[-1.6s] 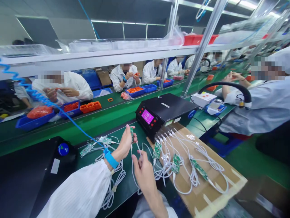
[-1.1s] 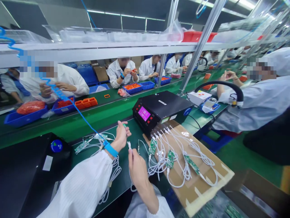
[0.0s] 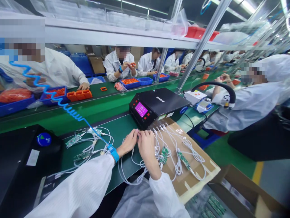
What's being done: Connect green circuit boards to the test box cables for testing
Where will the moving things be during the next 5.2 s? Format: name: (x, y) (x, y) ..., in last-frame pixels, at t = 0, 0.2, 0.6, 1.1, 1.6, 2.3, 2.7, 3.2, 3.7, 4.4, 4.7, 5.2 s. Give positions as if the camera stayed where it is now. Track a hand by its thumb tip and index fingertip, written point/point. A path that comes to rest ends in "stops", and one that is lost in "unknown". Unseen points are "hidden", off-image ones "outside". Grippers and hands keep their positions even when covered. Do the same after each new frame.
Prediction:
green circuit board: hidden hidden (132, 129) (133, 137) hidden hidden hidden hidden hidden hidden hidden hidden
green circuit board: hidden hidden hidden hidden (146, 145) (149, 139) (149, 139) hidden hidden hidden hidden hidden
green circuit board: (164, 156) (164, 156) (164, 156) (164, 156) (164, 156) (164, 156) (164, 156) (164, 156) (164, 156) (164, 156) (181, 157) (180, 154)
white test cable: (135, 157) (135, 158) (135, 150) (131, 157) stops
white test cable: (155, 154) (155, 154) (155, 154) (152, 158) (148, 162) (149, 164) (152, 162) (148, 159) (146, 162) (149, 163) hidden hidden
left hand: (138, 130)/(139, 136) (133, 125)/(136, 131) (128, 120)/(133, 126) (132, 122)/(135, 130) (149, 131)/(147, 138) (156, 132)/(154, 139) (157, 133)/(155, 139) unknown
right hand: (140, 134)/(138, 134) (141, 137)/(138, 137) (134, 147)/(134, 150) (136, 148)/(138, 145) (152, 142)/(152, 142) (155, 142)/(154, 148) (156, 144)/(154, 149) (148, 151)/(148, 154) (145, 154)/(145, 158) (162, 150)/(164, 152) (180, 147)/(178, 152) (182, 146)/(179, 152)

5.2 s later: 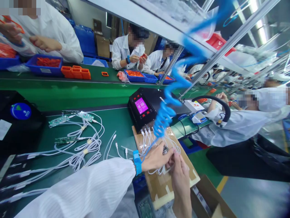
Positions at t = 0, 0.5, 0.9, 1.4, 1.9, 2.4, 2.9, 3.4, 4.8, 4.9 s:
green circuit board: hidden hidden (162, 124) (165, 142) (166, 145) (170, 151) (170, 152) (169, 151) (169, 142) (168, 140)
green circuit board: (169, 157) (163, 143) hidden hidden hidden hidden hidden hidden hidden hidden
green circuit board: (170, 165) (170, 165) (170, 165) (170, 165) (176, 161) (176, 159) (176, 155) (175, 155) hidden hidden
white test cable: (164, 170) (165, 164) (159, 164) (163, 167) stops
white test cable: (182, 161) (182, 161) (182, 161) (182, 161) (182, 161) (172, 172) (175, 169) (175, 169) (169, 161) (168, 161)
left hand: (178, 150)/(169, 154) (168, 132)/(167, 139) (159, 116)/(161, 125) (165, 126)/(171, 138) (176, 142)/(170, 144) (182, 147)/(175, 150) (179, 149)/(177, 152) (177, 149)/(175, 150) (176, 139)/(173, 139) (175, 137)/(171, 136)
right hand: (175, 152)/(169, 156) (160, 158)/(159, 168) (155, 166)/(153, 177) (159, 185)/(162, 158) (177, 156)/(175, 158) (181, 153)/(178, 159) (181, 153)/(177, 161) (180, 152)/(175, 159) (176, 160)/(170, 167) (175, 160)/(168, 162)

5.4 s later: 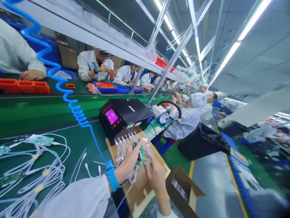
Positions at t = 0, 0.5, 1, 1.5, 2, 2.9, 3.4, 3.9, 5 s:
green circuit board: (140, 154) (139, 176) outside outside outside outside outside outside outside
left hand: (144, 139)/(142, 146) (149, 166)/(145, 171) outside outside outside/(157, 208) outside/(159, 217) outside/(155, 216) outside/(154, 217) outside/(156, 217)
right hand: (145, 163)/(146, 157) (150, 186)/(137, 181) outside/(143, 215) outside outside outside outside outside outside

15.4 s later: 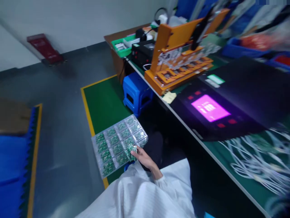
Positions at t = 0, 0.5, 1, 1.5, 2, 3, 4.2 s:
white test cable: hidden (272, 199) (272, 199) (272, 199) (253, 198) (275, 210) outside
right hand: (131, 150)/(128, 148) outside outside outside outside outside outside

